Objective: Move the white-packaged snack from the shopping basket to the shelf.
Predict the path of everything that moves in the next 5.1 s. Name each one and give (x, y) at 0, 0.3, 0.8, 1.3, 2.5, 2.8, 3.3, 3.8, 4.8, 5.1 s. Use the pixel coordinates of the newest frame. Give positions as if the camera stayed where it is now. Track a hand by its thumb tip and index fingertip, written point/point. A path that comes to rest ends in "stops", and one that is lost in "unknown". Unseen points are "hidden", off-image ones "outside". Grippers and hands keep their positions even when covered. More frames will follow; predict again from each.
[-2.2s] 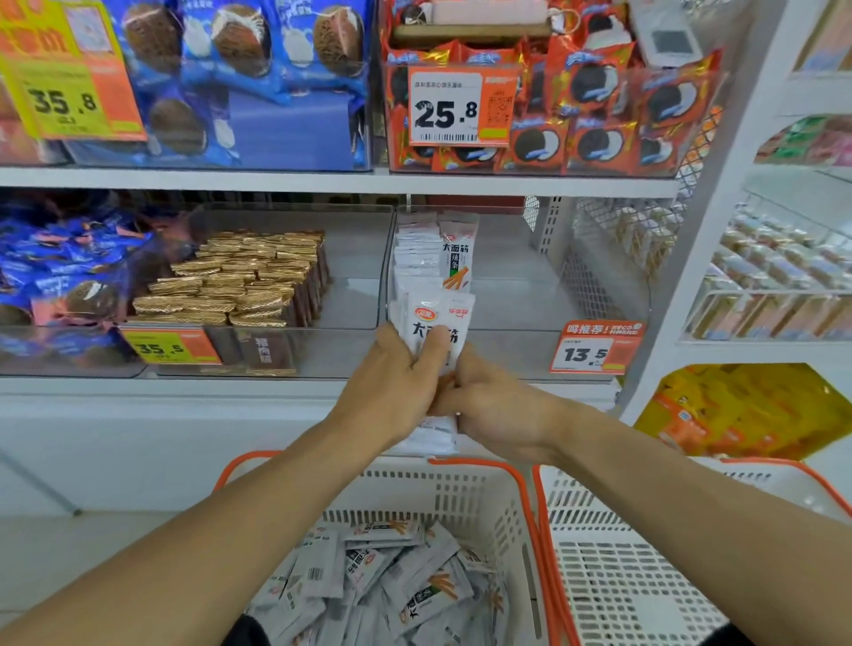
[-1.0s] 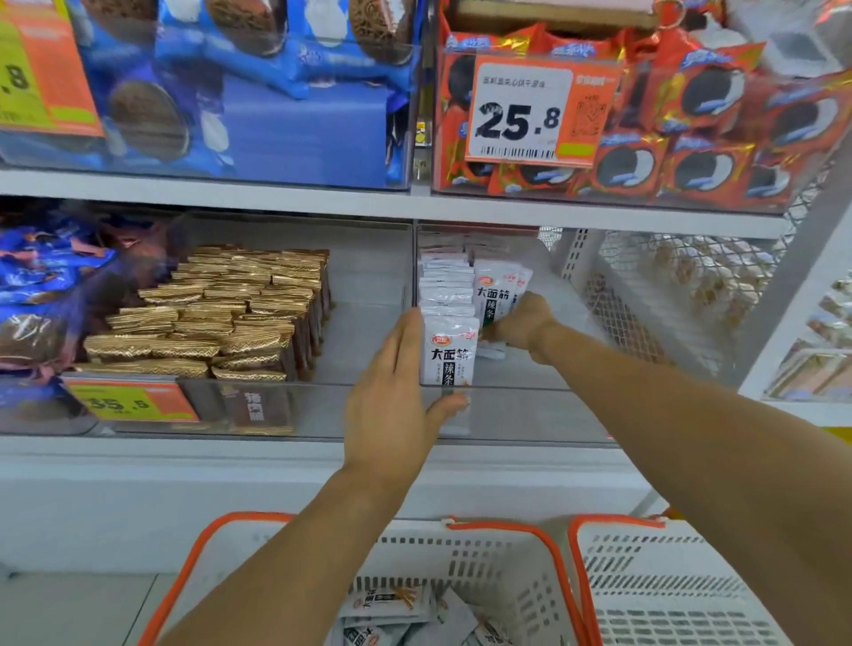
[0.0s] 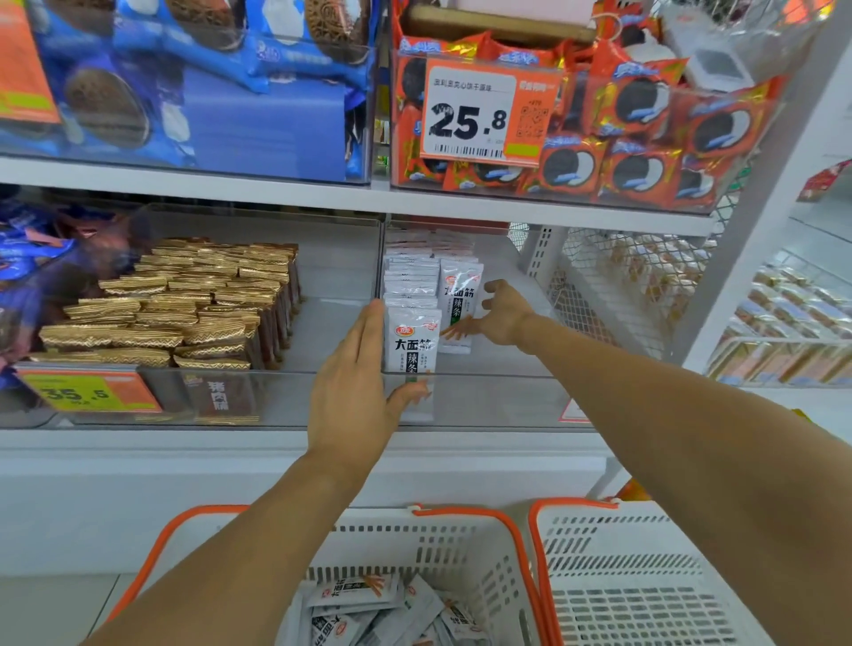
left hand: (428, 384)/(372, 299) (422, 383)/(377, 315) outside outside outside outside outside outside outside outside
right hand: (455, 329)/(484, 292) (493, 327)/(492, 324) outside outside outside outside outside (393, 590)/(397, 594) (399, 637)/(420, 632) (410, 624)/(440, 606)

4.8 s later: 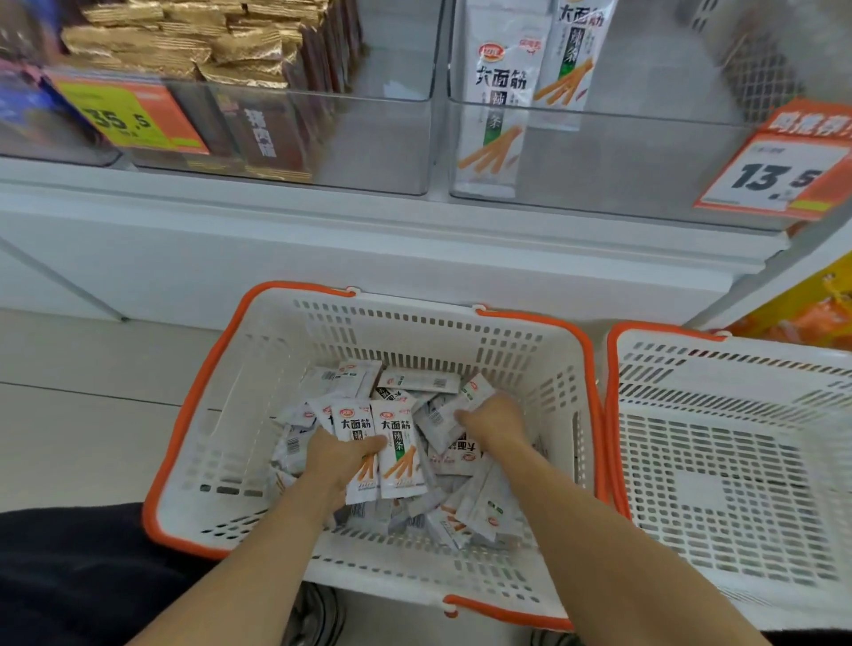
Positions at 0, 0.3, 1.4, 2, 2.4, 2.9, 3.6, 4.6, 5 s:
bunch of white snack packets: (375, 448) (369, 449) (374, 432) (395, 428) (480, 316) (637, 10) (578, 57) (565, 74) (565, 74)
left hand: (384, 449)/(373, 433) (380, 447)/(365, 429) (398, 441)/(395, 424) (409, 414)/(417, 410) (515, 272)/(500, 270) (528, 131)/outside (523, 127)/outside (528, 121)/outside (461, 264)/(474, 237)
right hand: (453, 414)/(472, 415) (463, 406)/(493, 400) (429, 438)/(427, 446) (406, 435)/(398, 423) (478, 351)/(475, 265) (610, 69)/outside (555, 98)/(602, 44) (600, 64)/(646, 13) (486, 332)/(483, 312)

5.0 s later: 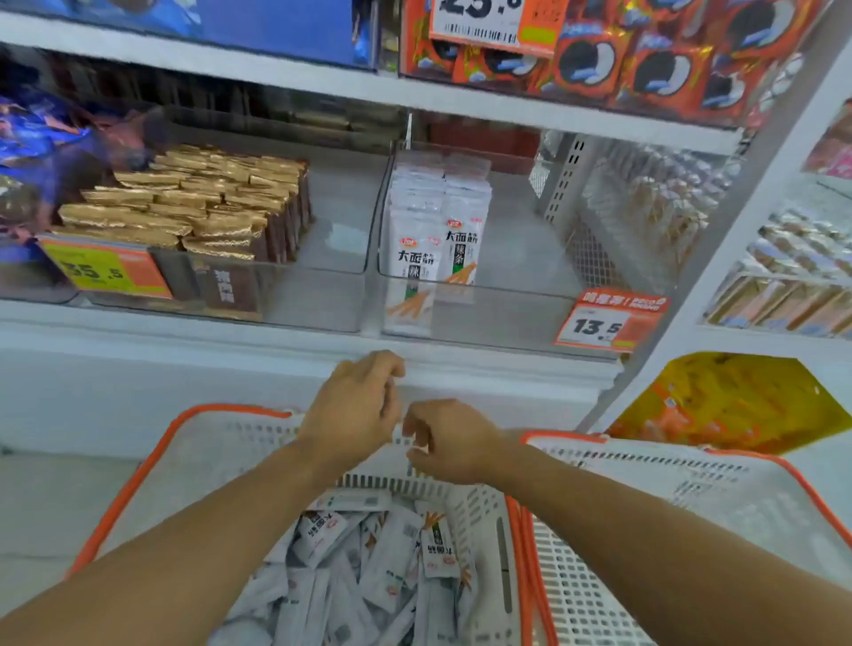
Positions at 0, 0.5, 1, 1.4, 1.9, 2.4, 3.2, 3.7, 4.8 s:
bunch of white snack packets: hidden hidden hidden (321, 523) (332, 542) (349, 566) (324, 605) (264, 591) (330, 622)
left hand: (388, 389)/(398, 367) (370, 588)/(350, 522) (319, 541)/(321, 544) (288, 503)/(293, 512) (323, 518)/(331, 537) (348, 538)/(353, 539) (327, 634)/(307, 632) (268, 626)/(275, 617) (350, 614)/(341, 617)
right hand: (412, 447)/(409, 429) (378, 611)/(405, 537) (393, 574)/(417, 536) (379, 539)/(391, 530) (370, 521)/(357, 519) (347, 581)/(361, 529) (349, 543)/(362, 529) (330, 581)/(355, 558) (435, 629)/(422, 584)

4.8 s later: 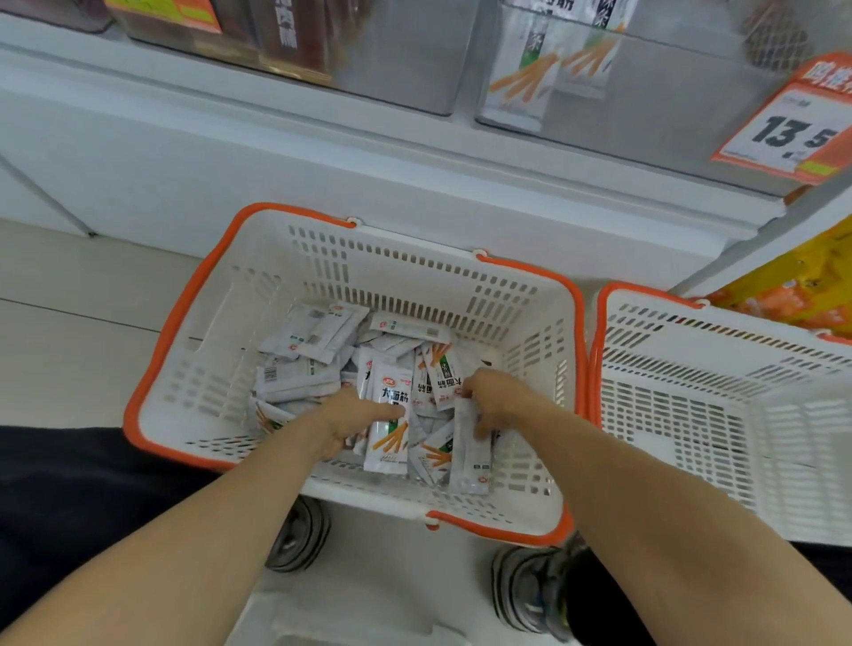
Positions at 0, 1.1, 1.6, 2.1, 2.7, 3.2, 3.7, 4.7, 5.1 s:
bunch of white snack packets: (387, 416) (379, 409) (373, 413) (372, 358) (380, 369) (406, 334) (422, 320) outside (587, 65)
left hand: (406, 413)/(397, 414) (393, 405)/(375, 415) (385, 409)/(373, 413) (392, 352)/(382, 374) (396, 366)/(404, 363) (413, 337)/(419, 329) (449, 286)/(420, 281) (536, 40)/outside (534, 40)/outside
right hand: (478, 439)/(469, 405) (465, 438)/(450, 409) (451, 449)/(447, 433) (428, 344)/(443, 328) (440, 393)/(440, 362) (424, 339)/(414, 337) (430, 336)/(400, 307) (647, 4)/outside (586, 52)/(618, 38)

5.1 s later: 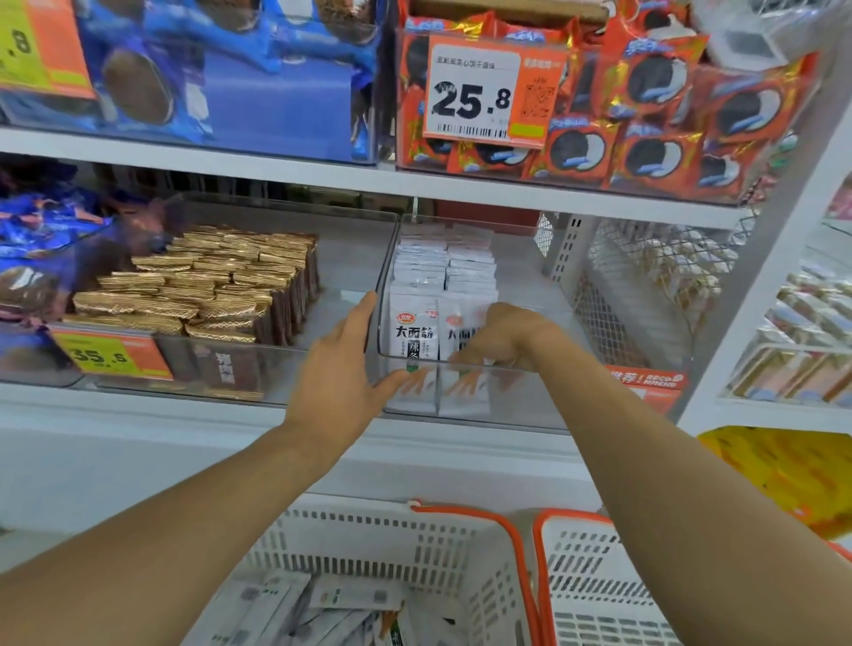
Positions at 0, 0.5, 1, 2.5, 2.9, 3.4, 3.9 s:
bunch of white snack packets: (465, 349) (464, 353) (466, 373) stops
left hand: (409, 368)/(368, 286) (412, 372)/(367, 292) (385, 473)/(387, 459) outside outside outside outside
right hand: (452, 360)/(474, 345) (462, 363)/(480, 342) (404, 502)/(403, 497) outside outside outside outside

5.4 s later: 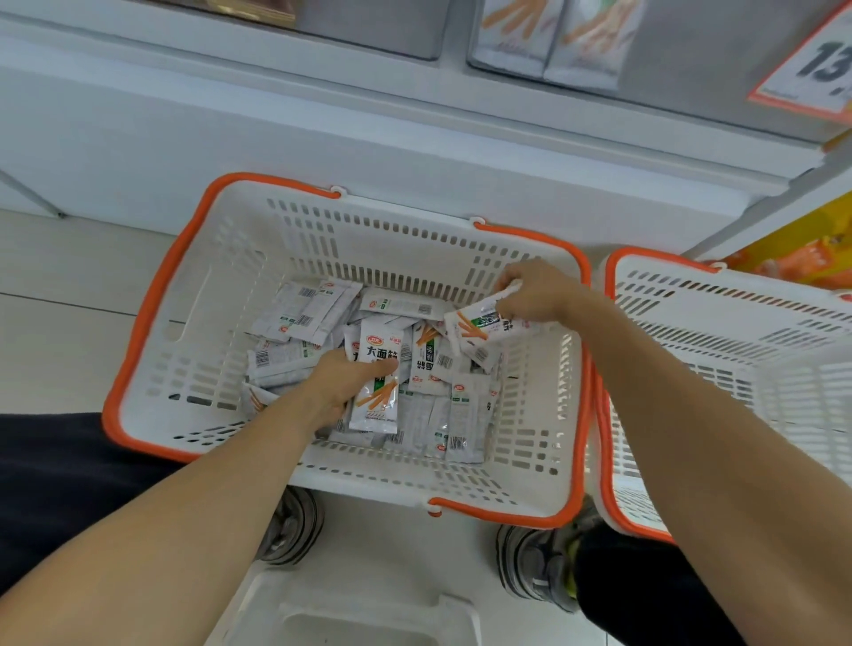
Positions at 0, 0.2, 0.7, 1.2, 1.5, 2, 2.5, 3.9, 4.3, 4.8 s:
bunch of white snack packets: (377, 376) (384, 371) (388, 383) (401, 350) (439, 284) (505, 261) (563, 212) outside outside outside
left hand: (396, 367)/(389, 364) (402, 359)/(400, 357) (406, 383)/(401, 381) (415, 347)/(409, 345) (454, 279)/(455, 280) (537, 252)/(524, 238) (592, 188)/(564, 198) outside outside outside
right hand: (505, 310)/(495, 300) (473, 330)/(467, 323) (431, 352)/(442, 341) (482, 328)/(484, 317) (521, 224)/(500, 222) (597, 174)/(606, 156) (552, 163)/(538, 184) outside outside outside

